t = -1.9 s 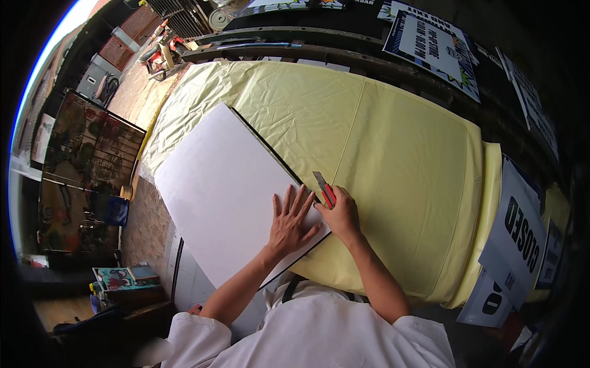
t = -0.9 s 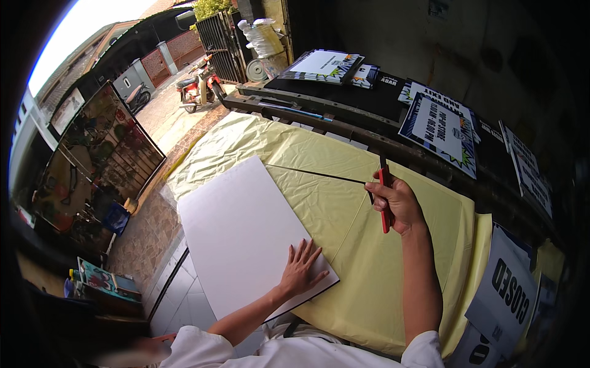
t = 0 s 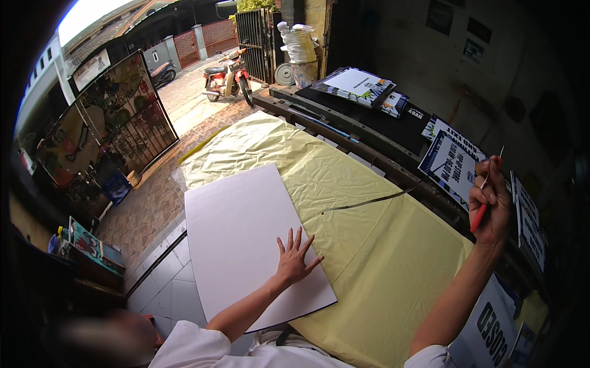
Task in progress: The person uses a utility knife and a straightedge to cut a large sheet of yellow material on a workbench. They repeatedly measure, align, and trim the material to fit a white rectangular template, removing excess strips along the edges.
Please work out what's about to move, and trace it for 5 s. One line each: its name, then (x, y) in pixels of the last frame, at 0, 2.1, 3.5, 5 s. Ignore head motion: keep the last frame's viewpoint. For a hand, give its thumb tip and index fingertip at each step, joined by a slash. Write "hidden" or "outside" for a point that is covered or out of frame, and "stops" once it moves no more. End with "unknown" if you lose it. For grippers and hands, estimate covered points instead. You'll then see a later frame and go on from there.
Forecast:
white rectangular board: (253, 245) (354, 241) stops
red utility knife: (485, 198) hidden (468, 281) (354, 133)
thin red and white offcut strip: (392, 196) outside (216, 224) (279, 99)
left hand: (319, 258)/(309, 235) (351, 328)/(344, 334) (158, 209)/(166, 208) (239, 89)/(238, 86)

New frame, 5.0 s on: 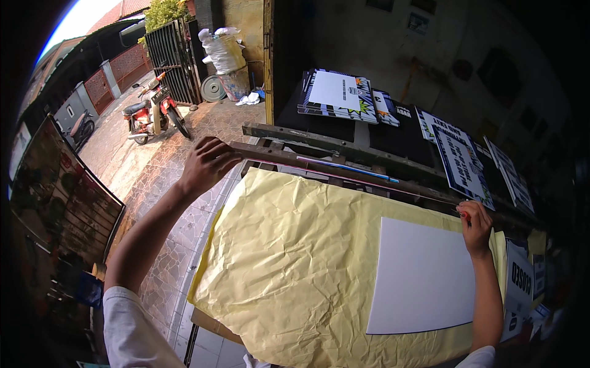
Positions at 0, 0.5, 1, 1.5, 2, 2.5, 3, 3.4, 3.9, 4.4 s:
red utility knife: (465, 216) (395, 188) (334, 181) (389, 190) (408, 175) (405, 183) (436, 275) (451, 341) (459, 361) (471, 338)
thin red and white offcut strip: (350, 180) (307, 186) (298, 136) (310, 143) (332, 158) (328, 164) (327, 163) (327, 163) (327, 163) hidden
left hand: (239, 161)/(237, 158) (251, 145)/(251, 142) (275, 106)/(281, 99) (241, 109)/(245, 103) (264, 151)/(271, 141) (259, 159)/(269, 148) (197, 201)/(202, 193) (312, 251)/(324, 244) (448, 307)/(451, 302) (452, 302)/(455, 286)
right hand: (461, 211)/(464, 209) (396, 190)/(399, 187) (319, 187)/(326, 184) (374, 190)/(381, 188) (395, 174)/(404, 170) (394, 182)/(402, 178) (438, 263)/(437, 263) (455, 340)/(455, 329) (464, 360)/(460, 356) (468, 345)/(469, 339)

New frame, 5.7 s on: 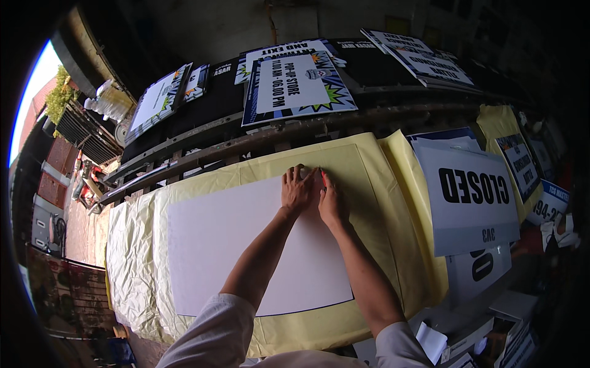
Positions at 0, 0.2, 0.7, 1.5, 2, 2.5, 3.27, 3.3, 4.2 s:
red utility knife: (324, 179) (324, 180) (325, 182) (333, 215) (342, 246) (350, 282) (360, 325) (361, 325) (334, 157)
right hand: (321, 189)/(326, 170) (321, 191)/(325, 172) (322, 193)/(326, 173) (332, 228)/(336, 208) (342, 263)/(346, 241) (349, 298)/(354, 277) (358, 342)/(365, 324) (359, 341)/(366, 323) (324, 169)/(339, 167)

